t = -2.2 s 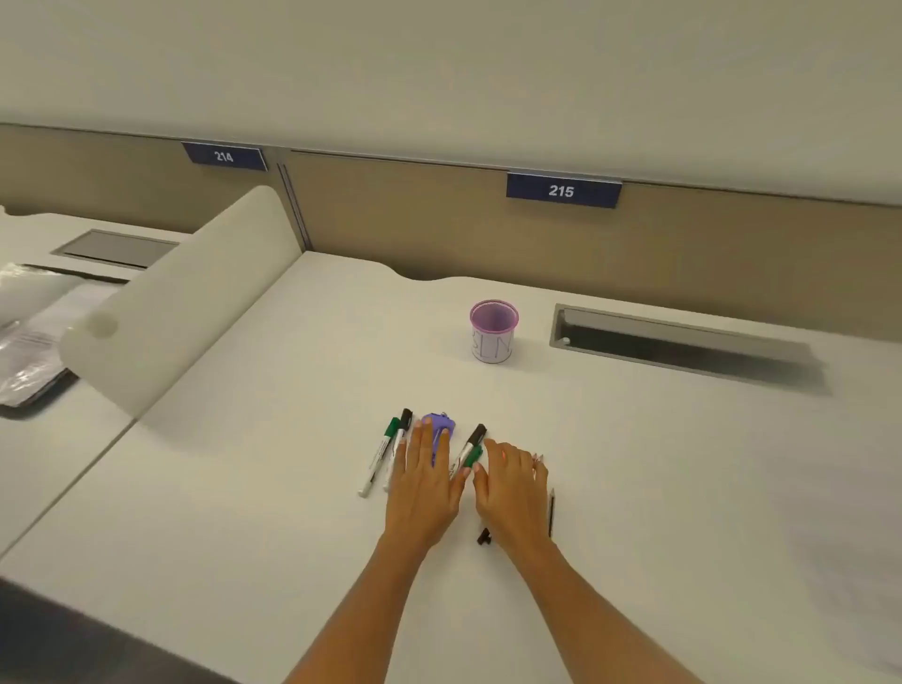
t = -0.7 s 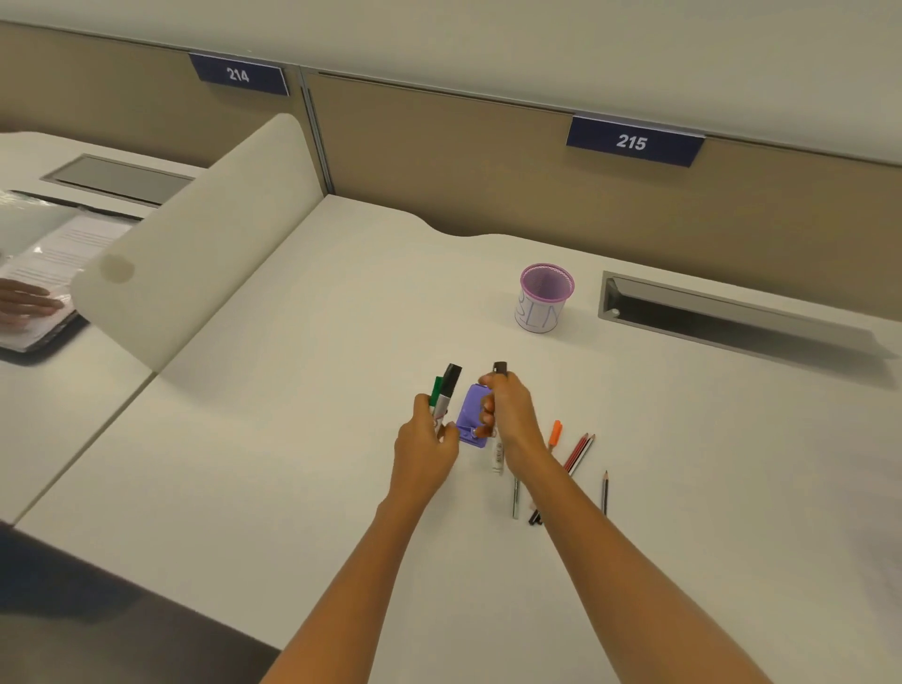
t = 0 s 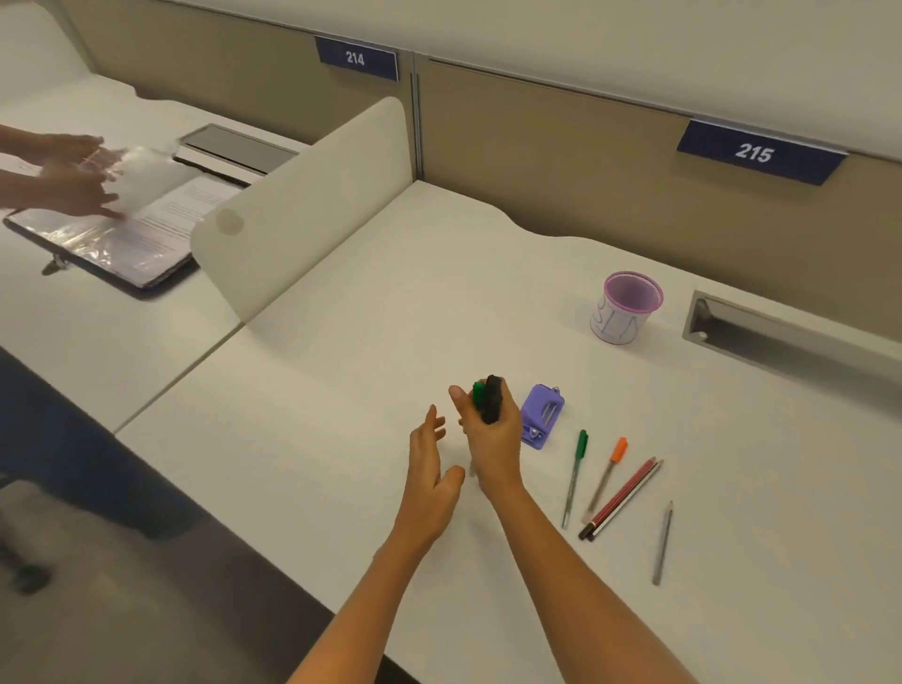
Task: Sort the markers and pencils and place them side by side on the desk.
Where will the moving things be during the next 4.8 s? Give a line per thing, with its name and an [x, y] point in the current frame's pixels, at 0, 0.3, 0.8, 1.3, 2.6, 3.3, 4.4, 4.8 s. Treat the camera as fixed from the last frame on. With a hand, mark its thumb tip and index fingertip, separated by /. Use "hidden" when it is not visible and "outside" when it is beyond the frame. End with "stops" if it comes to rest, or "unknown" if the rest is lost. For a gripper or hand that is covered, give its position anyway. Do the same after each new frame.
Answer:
bunch of white markers with green and black caps: [486, 406] [480, 417] [462, 400] [405, 382] [385, 371] [394, 352] [383, 365] [383, 365]
left hand: [459, 470]/[437, 409] [454, 459]/[461, 419] [448, 405]/[445, 380] [400, 373]/[396, 367] [363, 357]/[371, 352] [401, 341]/[398, 331] [568, 478]/[569, 479] [584, 478]/[577, 480]
right hand: [456, 390]/[465, 396] [449, 397]/[466, 417] [453, 351]/[457, 375] [402, 368]/[393, 364] [390, 364]/[397, 357] [432, 363]/[446, 357] [596, 470]/[611, 471] [593, 465]/[594, 471]

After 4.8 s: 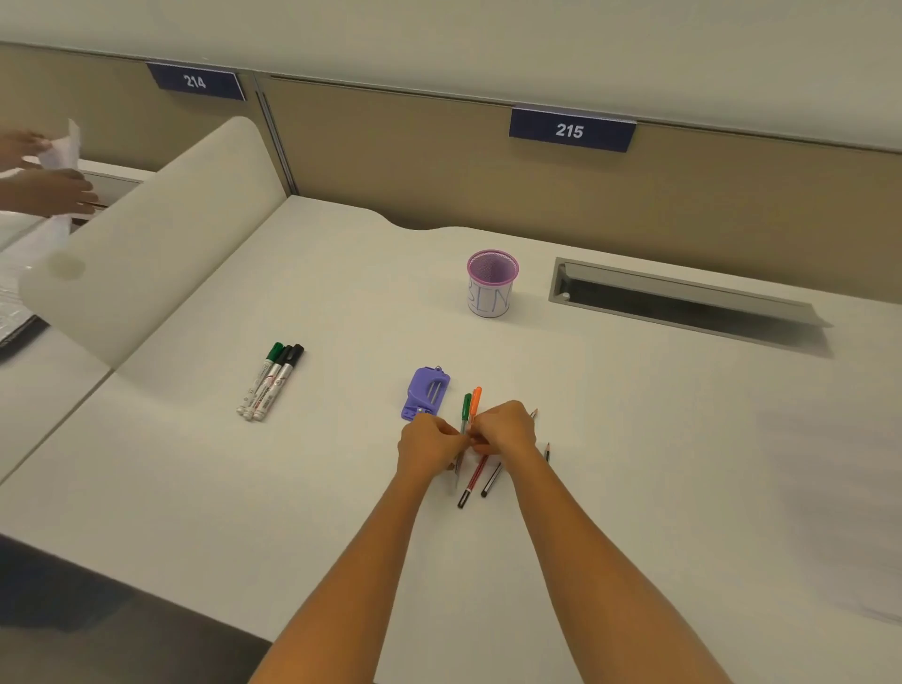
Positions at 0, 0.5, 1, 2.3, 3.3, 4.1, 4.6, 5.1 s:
pair of green and orange pens: [465, 436] [392, 403] [321, 391] [290, 386] stops
bunch of pencils: [488, 470] [488, 470] [488, 470] [488, 470] [488, 470] [510, 460] [507, 427] [488, 429]
left hand: [465, 441]/[462, 445] [383, 403]/[382, 402] [305, 389]/[313, 393] [250, 365]/[251, 380] [416, 417]/[413, 421] [500, 452]/[504, 453] [504, 426]/[504, 417] [483, 435]/[489, 422]
right hand: [474, 428]/[473, 432] [394, 400]/[390, 400] [328, 382]/[322, 387] [302, 383]/[291, 382] [476, 415]/[476, 420] [510, 456]/[515, 447] [512, 430]/[512, 417] [494, 442]/[492, 428]

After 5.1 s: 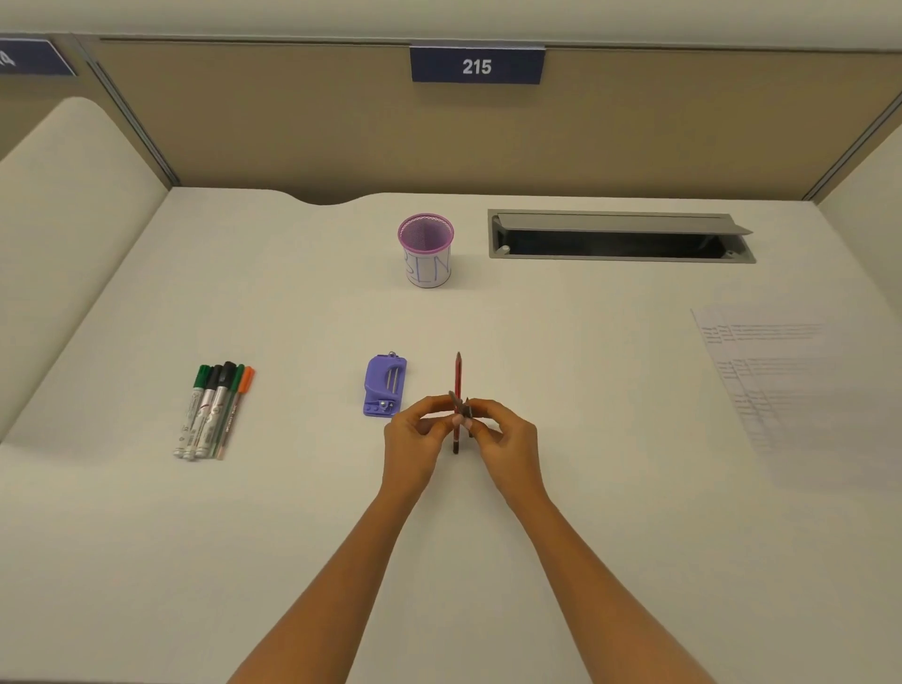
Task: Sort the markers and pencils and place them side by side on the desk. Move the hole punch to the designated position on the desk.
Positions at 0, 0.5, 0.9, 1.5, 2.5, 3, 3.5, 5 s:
bunch of pencils: [459, 408] [445, 395] [348, 399] [250, 413] [246, 413] stops
purple hole punch: [385, 385] [385, 385] [385, 385] [385, 385] [385, 385] [385, 385] [383, 385] [562, 308]
left hand: [455, 415]/[459, 400] [436, 408]/[437, 396] [342, 406]/[347, 397] [236, 413]/[238, 409] [162, 410]/[183, 410] [156, 411]/[167, 404] [336, 401]/[327, 408] [543, 299]/[528, 301]
right hand: [468, 419]/[462, 405] [444, 408]/[442, 393] [347, 409]/[351, 400] [246, 426]/[258, 417] [256, 409]/[255, 412] [263, 403]/[263, 397] [395, 352]/[385, 342] [590, 298]/[600, 297]

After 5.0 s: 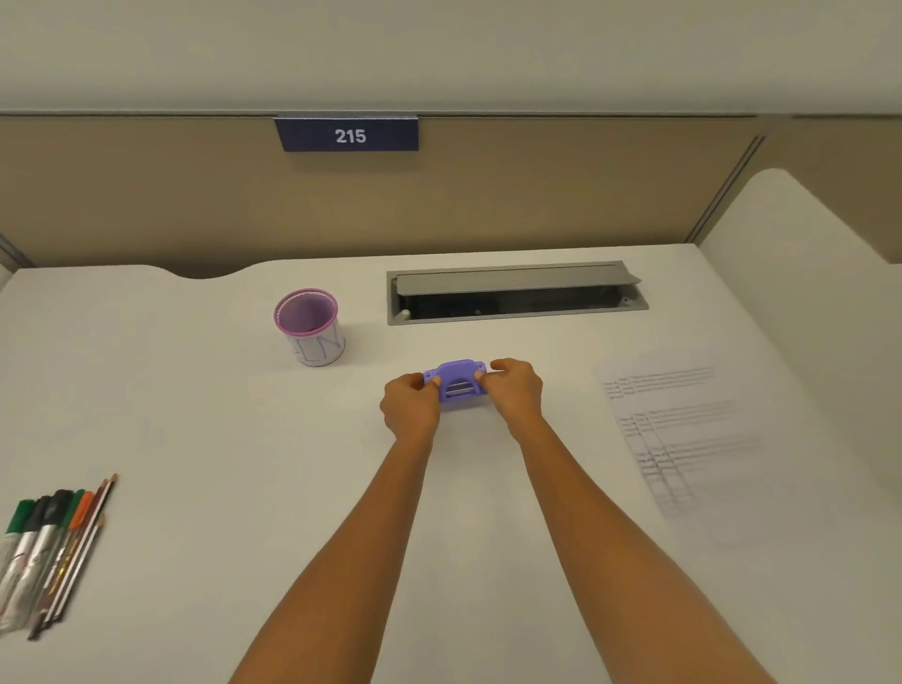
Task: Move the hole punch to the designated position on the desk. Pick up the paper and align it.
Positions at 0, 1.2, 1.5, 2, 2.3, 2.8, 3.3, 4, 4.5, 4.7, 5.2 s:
purple hole punch: [458, 381] [508, 319] [514, 329] stops
stack of printed paper: [705, 444] [705, 444] [679, 451] [683, 460] [663, 461] [646, 392] [622, 353] [586, 329] [600, 397] [602, 393] [602, 308]
left hand: [434, 376]/[422, 376] [479, 323]/[459, 326] [546, 360]/[529, 366] [620, 420]/[624, 416] [628, 421]/[623, 419] [637, 348]/[632, 343] [598, 356]/[606, 353] [542, 342]/[532, 328] [538, 381]/[534, 357] [539, 378]/[547, 362] [546, 371]/[546, 351]
right hand: [484, 368]/[498, 364] [529, 313]/[535, 320] [662, 340]/[683, 345] [704, 400]/[735, 421] [686, 424]/[708, 429] [726, 380]/[716, 359] [676, 393]/[666, 369] [693, 384]/[684, 360] [708, 421]/[692, 403] [701, 423]/[690, 405] [732, 384]/[704, 372]

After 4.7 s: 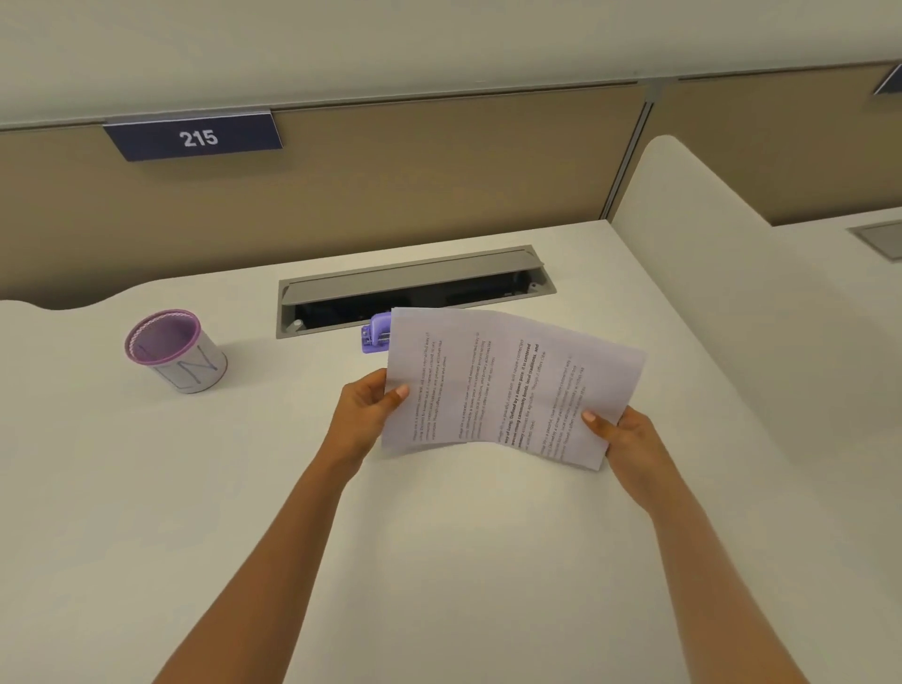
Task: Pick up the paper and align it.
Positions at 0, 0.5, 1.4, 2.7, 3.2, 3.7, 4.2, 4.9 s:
stack of printed paper: [507, 386] [490, 298] [557, 355] [523, 389] [503, 432] [491, 361] [524, 400] [541, 399]
left hand: [408, 384]/[415, 365] [408, 376]/[408, 354] [477, 377]/[488, 353] [385, 376]/[382, 346] [404, 437]/[412, 420] [409, 414]/[413, 402] [449, 455]/[449, 442] [383, 329]/[377, 308]
right hand: [583, 412]/[576, 393] [582, 373]/[570, 360] [597, 386]/[579, 367] [626, 418]/[604, 385] [586, 461]/[570, 434] [630, 409]/[612, 397] [535, 436]/[543, 407] [565, 429]/[567, 404]

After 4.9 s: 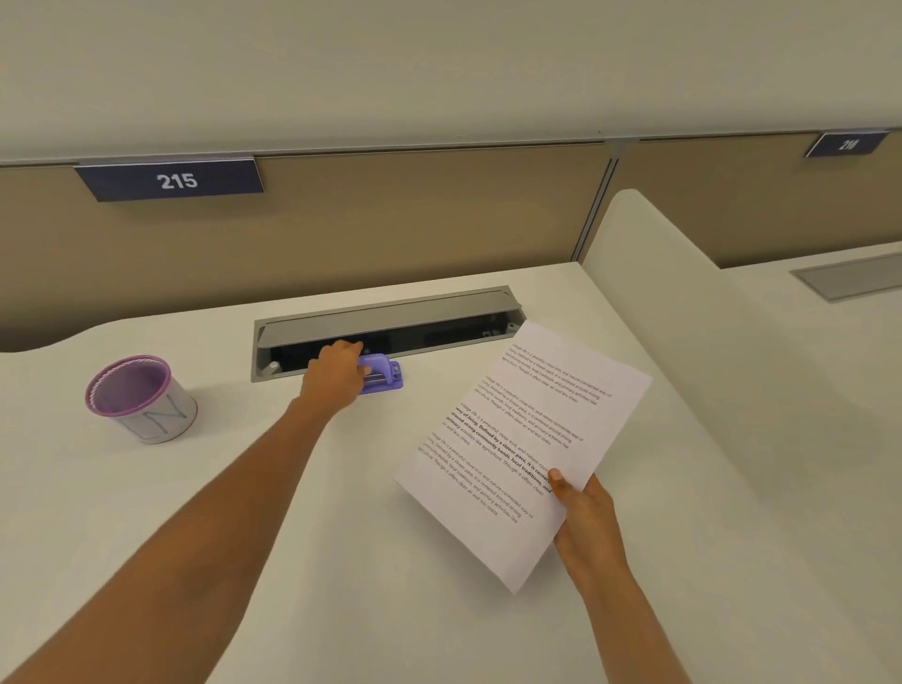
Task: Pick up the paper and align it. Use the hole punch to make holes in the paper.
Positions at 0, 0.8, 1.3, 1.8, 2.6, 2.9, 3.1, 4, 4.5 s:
purple hole punch: [374, 374] [383, 457] [378, 511] [370, 554] [362, 567] [353, 576] [353, 580] [381, 574] [404, 564]
stack of printed paper: [526, 446] [483, 472] [475, 491] [473, 495] [479, 485] [471, 491] [462, 497] [468, 497] [474, 497]
left hand: [365, 373]/[358, 350] [378, 437]/[374, 446] [382, 456]/[377, 467] [387, 473]/[381, 482] [382, 475]/[378, 485] [383, 477]/[378, 487] [386, 477]/[381, 488] [403, 487]/[375, 509] [405, 482]/[376, 516]
right hand: [550, 476]/[550, 450] [517, 493]/[510, 468] [521, 504]/[509, 474] [518, 509]/[505, 479] [527, 496]/[513, 466] [518, 499]/[502, 467] [507, 502]/[492, 476] [505, 504]/[493, 484] [507, 497]/[492, 480]

